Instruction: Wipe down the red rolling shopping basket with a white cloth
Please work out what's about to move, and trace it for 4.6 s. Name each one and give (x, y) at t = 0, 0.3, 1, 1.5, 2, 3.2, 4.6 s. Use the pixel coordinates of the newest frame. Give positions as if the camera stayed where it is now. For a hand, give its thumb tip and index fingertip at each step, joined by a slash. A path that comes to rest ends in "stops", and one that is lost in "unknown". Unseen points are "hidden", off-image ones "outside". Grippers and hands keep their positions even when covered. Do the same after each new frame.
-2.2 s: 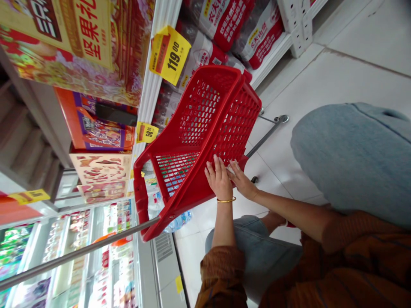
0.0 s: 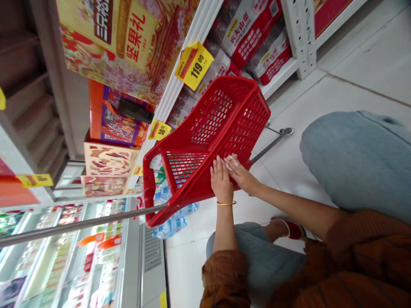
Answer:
white cloth: (231, 160) (229, 145) (219, 154) (234, 144) (237, 133) (241, 139) (244, 144)
left hand: (224, 171)/(223, 159) (215, 172)/(210, 157) (212, 166)/(203, 156) (219, 160)/(216, 146) (225, 149)/(220, 137) (225, 153)/(218, 141) (232, 161)/(235, 148)
right hand: (230, 175)/(221, 166) (231, 157)/(225, 147) (219, 167)/(214, 157) (238, 155)/(230, 144) (235, 146)/(231, 133) (240, 152)/(236, 141) (242, 156)/(239, 145)

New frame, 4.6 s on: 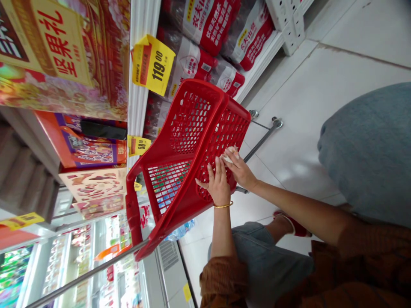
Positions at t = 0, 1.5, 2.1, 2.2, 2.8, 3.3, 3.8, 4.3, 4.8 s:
white cloth: (229, 154) (224, 145) (227, 116) (226, 113) (223, 128) (222, 118) (218, 119) (218, 139) (213, 107)
red rolling shopping basket: (194, 156) (182, 156) (181, 149) (181, 147) (184, 143) (183, 140) (184, 139) (183, 137) (185, 134)
left hand: (220, 173)/(221, 159) (214, 155)/(215, 142) (213, 148)/(210, 133) (213, 145)/(209, 130) (213, 143)/(211, 127) (209, 142)/(208, 125) (208, 141)/(207, 124) (208, 141)/(207, 126) (204, 143)/(206, 125)
right hand: (230, 166)/(223, 157) (227, 155)/(219, 144) (226, 127)/(224, 111) (225, 124)/(224, 108) (224, 139)/(219, 125) (224, 131)/(220, 115) (219, 132)/(214, 115) (218, 151)/(213, 139) (212, 120)/(207, 101)

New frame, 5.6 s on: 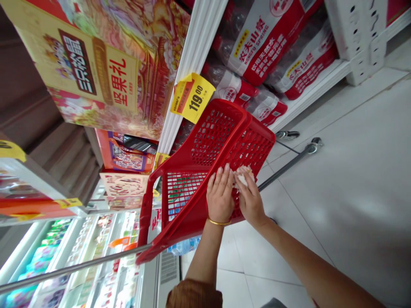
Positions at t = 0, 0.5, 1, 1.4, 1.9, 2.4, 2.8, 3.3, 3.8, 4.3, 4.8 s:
white cloth: (243, 175) (239, 152) (238, 169) (273, 148) (270, 143) (260, 161) (265, 140) (257, 153) (254, 166) (253, 147) (248, 163)
left hand: (226, 187)/(232, 169) (224, 186)/(229, 169) (226, 185)/(230, 167) (241, 172)/(245, 154) (246, 165)/(256, 148) (248, 165)/(255, 147) (240, 169)/(249, 150) (240, 167)/(248, 150) (238, 170)/(246, 152) (232, 171)/(240, 154) (234, 171)/(240, 154)
right hand: (240, 187)/(236, 175) (234, 167)/(233, 151) (233, 184)/(229, 171) (268, 159)/(273, 142) (266, 158)/(269, 139) (255, 175)/(255, 160) (262, 156)/(264, 137) (253, 167)/(253, 151) (253, 179)/(250, 165) (250, 162)/(249, 146) (246, 178)/(242, 164)

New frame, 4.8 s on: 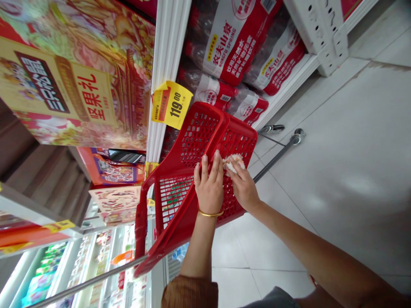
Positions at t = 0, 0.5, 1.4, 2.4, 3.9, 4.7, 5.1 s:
white cloth: (232, 163) (231, 139) (227, 171) (210, 182) (199, 209) (199, 225) (190, 224)
red rolling shopping basket: (197, 173) (196, 175) (196, 176) (195, 174) (188, 188) (182, 196) (185, 197)
left hand: (220, 173)/(223, 156) (212, 176)/(215, 158) (209, 186)/(217, 167) (194, 210)/(190, 196) (187, 219)/(181, 203) (175, 235)/(174, 215) (171, 241)/(168, 223)
right hand: (233, 178)/(226, 166) (233, 154)/(223, 137) (227, 183)/(217, 172) (210, 195)/(201, 186) (201, 219)/(188, 213) (205, 233)/(191, 228) (195, 233)/(179, 227)

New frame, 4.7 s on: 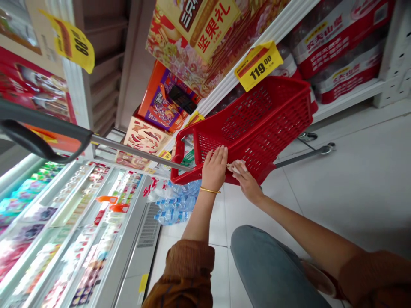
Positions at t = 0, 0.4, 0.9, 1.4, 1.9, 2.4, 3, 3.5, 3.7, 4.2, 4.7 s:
white cloth: (236, 168) (231, 163) (225, 171) (205, 161) (207, 161) (222, 154) (226, 171) (235, 197) (236, 209) (224, 231) (247, 226)
red rolling shopping basket: (244, 133) (245, 136) (242, 139) (239, 140) (237, 145) (236, 153) (236, 168) (248, 196) (253, 207) stops
left hand: (222, 162)/(227, 148) (213, 168)/(215, 154) (212, 169)/(215, 153) (199, 174)/(202, 163) (200, 175)/(204, 163) (205, 176)/(206, 165) (207, 199)/(208, 183) (219, 227)/(214, 209) (221, 237)/(215, 216) (226, 248)/(223, 224) (226, 248)/(224, 221)
right hand: (238, 176)/(230, 167) (229, 173)/(223, 160) (227, 180)/(217, 170) (209, 174)/(197, 165) (211, 167)/(201, 162) (223, 159)/(218, 155) (227, 177)/(221, 172) (240, 206)/(226, 195) (247, 216)/(225, 205) (235, 239)/(213, 228) (249, 230)/(235, 220)

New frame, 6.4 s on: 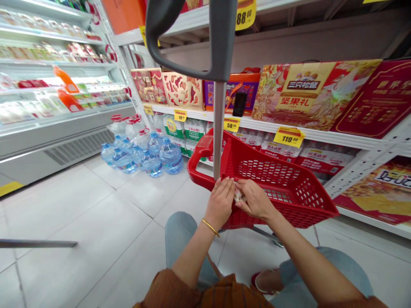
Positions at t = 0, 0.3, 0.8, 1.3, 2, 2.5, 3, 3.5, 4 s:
white cloth: (238, 194) (243, 200) (239, 194) (239, 194) (236, 193) (237, 192) (246, 195) (240, 192) (249, 195)
right hand: (236, 206)/(233, 187) (246, 201)/(236, 186) (236, 196)/(233, 177) (241, 197)/(235, 182) (236, 196)/(234, 182) (239, 195)/(235, 181) (247, 196)/(241, 185) (242, 195)/(240, 181) (250, 195)/(242, 185)

